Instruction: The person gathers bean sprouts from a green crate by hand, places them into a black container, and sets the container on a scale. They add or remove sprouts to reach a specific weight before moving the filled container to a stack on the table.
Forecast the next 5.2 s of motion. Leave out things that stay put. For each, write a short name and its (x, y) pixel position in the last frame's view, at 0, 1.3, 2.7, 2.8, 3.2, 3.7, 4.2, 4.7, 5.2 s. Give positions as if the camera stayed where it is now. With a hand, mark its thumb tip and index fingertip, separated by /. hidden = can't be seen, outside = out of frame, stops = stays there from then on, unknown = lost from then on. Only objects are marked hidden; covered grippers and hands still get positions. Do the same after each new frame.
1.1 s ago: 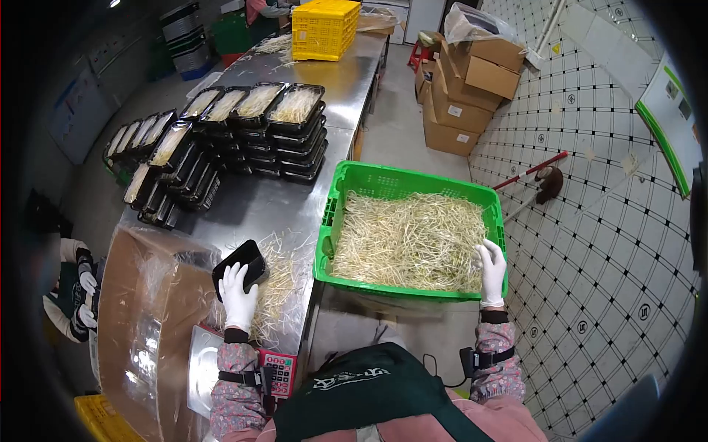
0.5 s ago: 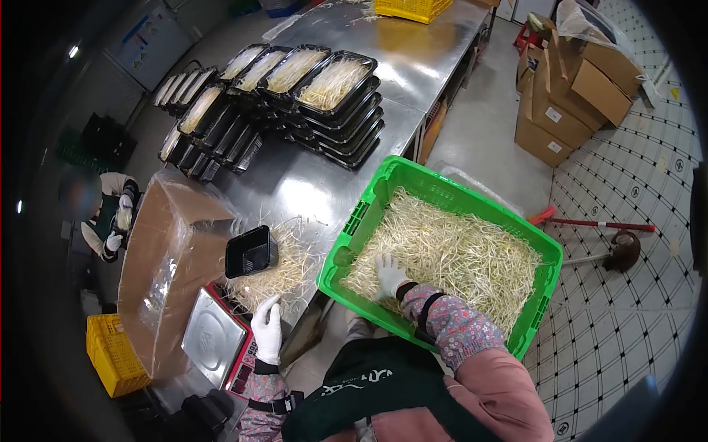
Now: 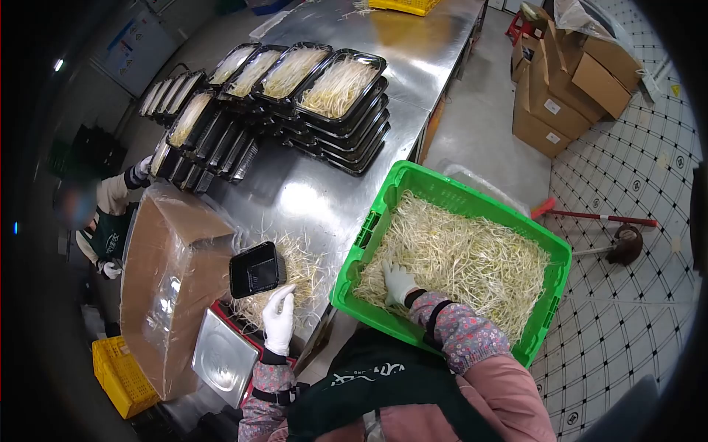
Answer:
bunch of bean sprouts: hidden (511, 286) (498, 303) (500, 311) (511, 289) (500, 303) (499, 299) (513, 267) (510, 279)
left hand: (290, 296)/(291, 287) (473, 300)/(481, 275) (496, 295)/(492, 258) (481, 334)/(493, 291) (490, 302)/(503, 264) (474, 322)/(491, 276) (476, 312)/(483, 279) (472, 333)/(496, 304) (491, 293)/(501, 252)
right hand: (391, 293)/(389, 261) (530, 302)/(542, 268) (507, 281)/(518, 257) (502, 326)/(513, 290) (518, 309)/(527, 280) (512, 324)/(519, 290) (509, 305)/(518, 284) (522, 281)/(531, 261) (511, 301)/(531, 266)

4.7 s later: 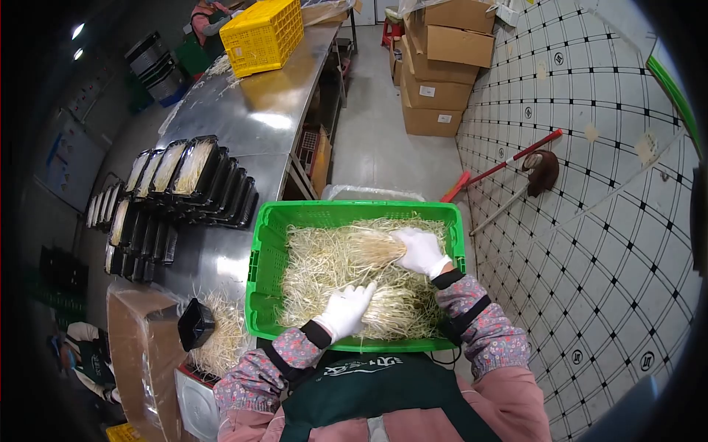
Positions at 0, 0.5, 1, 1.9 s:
bunch of bean sprouts: (377, 249) (395, 261) (393, 277) (380, 271)
left hand: (364, 320)/(372, 287) (380, 280)/(374, 241) (367, 295)/(363, 279) (357, 297)/(346, 274)
right hand: (394, 257)/(394, 235) (407, 280)/(411, 240) (421, 269)/(413, 259) (394, 263)/(402, 228)

